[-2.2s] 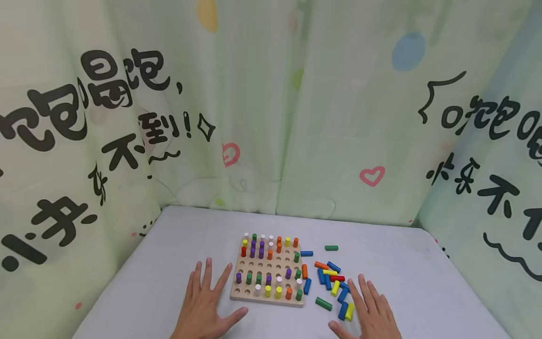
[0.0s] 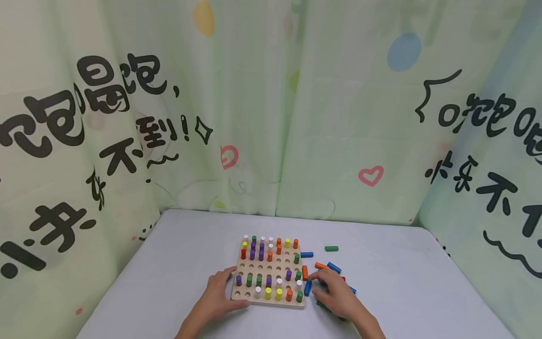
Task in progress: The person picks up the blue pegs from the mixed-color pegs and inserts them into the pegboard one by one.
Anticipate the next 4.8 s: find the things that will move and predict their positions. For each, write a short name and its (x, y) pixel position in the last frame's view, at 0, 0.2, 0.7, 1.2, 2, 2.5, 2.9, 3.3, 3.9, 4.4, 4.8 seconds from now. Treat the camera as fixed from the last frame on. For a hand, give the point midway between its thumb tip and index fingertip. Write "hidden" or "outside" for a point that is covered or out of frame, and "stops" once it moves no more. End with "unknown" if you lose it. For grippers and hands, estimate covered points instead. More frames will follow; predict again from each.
blue peg: (307, 288) (308, 287) (309, 289) (311, 292) (308, 281) (293, 272) (283, 268) (270, 270) (261, 266) (252, 264) (245, 264)
right hand: (315, 283) (314, 283) (313, 287) (316, 290) (313, 280) (297, 271) (286, 264) (278, 262) (268, 259) (261, 257) (256, 258)

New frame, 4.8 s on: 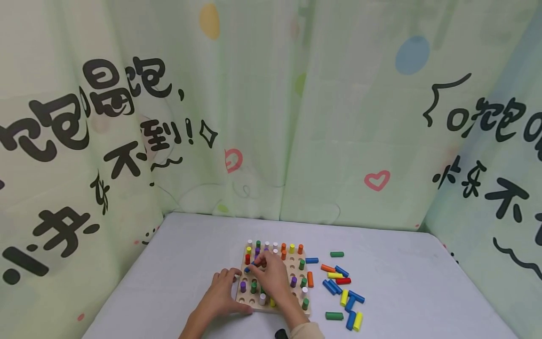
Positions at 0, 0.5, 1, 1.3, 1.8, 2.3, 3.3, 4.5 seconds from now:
right hand: (260, 263) (255, 263) (256, 264) (258, 266) (265, 269) (281, 269) (316, 270) (335, 286)

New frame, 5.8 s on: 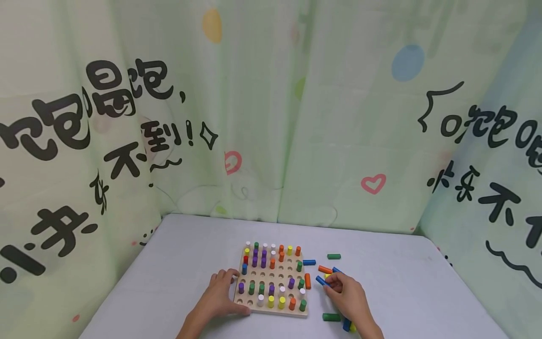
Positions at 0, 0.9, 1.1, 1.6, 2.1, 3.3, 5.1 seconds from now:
blue peg: (323, 282) (301, 270) (296, 269) (281, 269) (270, 270) (255, 272) (254, 270)
right hand: (330, 282) (309, 269) (303, 268) (290, 269) (282, 270) (264, 264) (302, 260)

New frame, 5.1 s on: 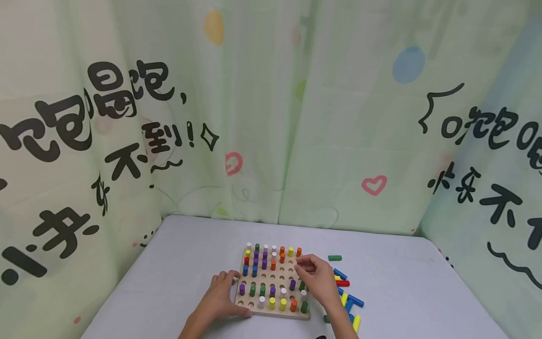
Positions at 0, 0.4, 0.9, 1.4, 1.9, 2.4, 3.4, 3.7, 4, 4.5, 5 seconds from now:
blue peg: (310, 263) (310, 263) (310, 264) (310, 263) (310, 263) (311, 265) (311, 264) (308, 261) (304, 259) (291, 263) (281, 266)
right hand: (303, 261) (317, 260) (320, 261) (320, 260) (318, 261) (319, 263) (319, 263) (316, 261) (311, 258) (298, 261) (288, 265)

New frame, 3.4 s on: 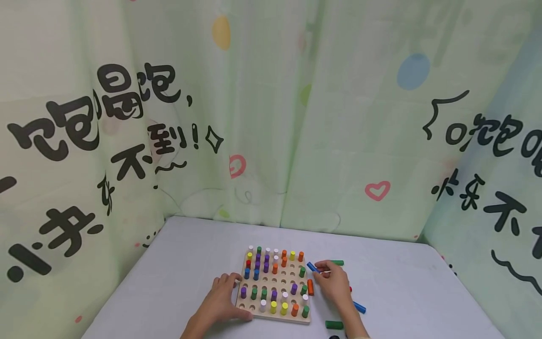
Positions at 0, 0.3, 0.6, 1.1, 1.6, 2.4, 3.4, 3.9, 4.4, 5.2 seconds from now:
blue peg: (313, 268) (309, 265) (306, 263) (293, 266) (283, 269) (270, 275) (265, 275) stops
right hand: (321, 267) (317, 265) (313, 262) (300, 265) (289, 268) (279, 273) (277, 271) (282, 274) (292, 280) (321, 285)

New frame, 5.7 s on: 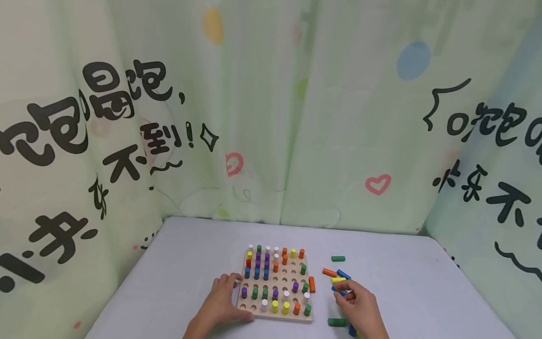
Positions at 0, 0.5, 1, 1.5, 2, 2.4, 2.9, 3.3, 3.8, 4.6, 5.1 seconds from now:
blue peg: (340, 291) (338, 291) (339, 291) (339, 290) (338, 290) (339, 290) (339, 289) (334, 287) (322, 282) (305, 276) (293, 274)
right hand: (340, 288) (347, 286) (349, 287) (348, 289) (346, 290) (346, 290) (346, 289) (342, 287) (330, 281) (313, 274) (301, 273)

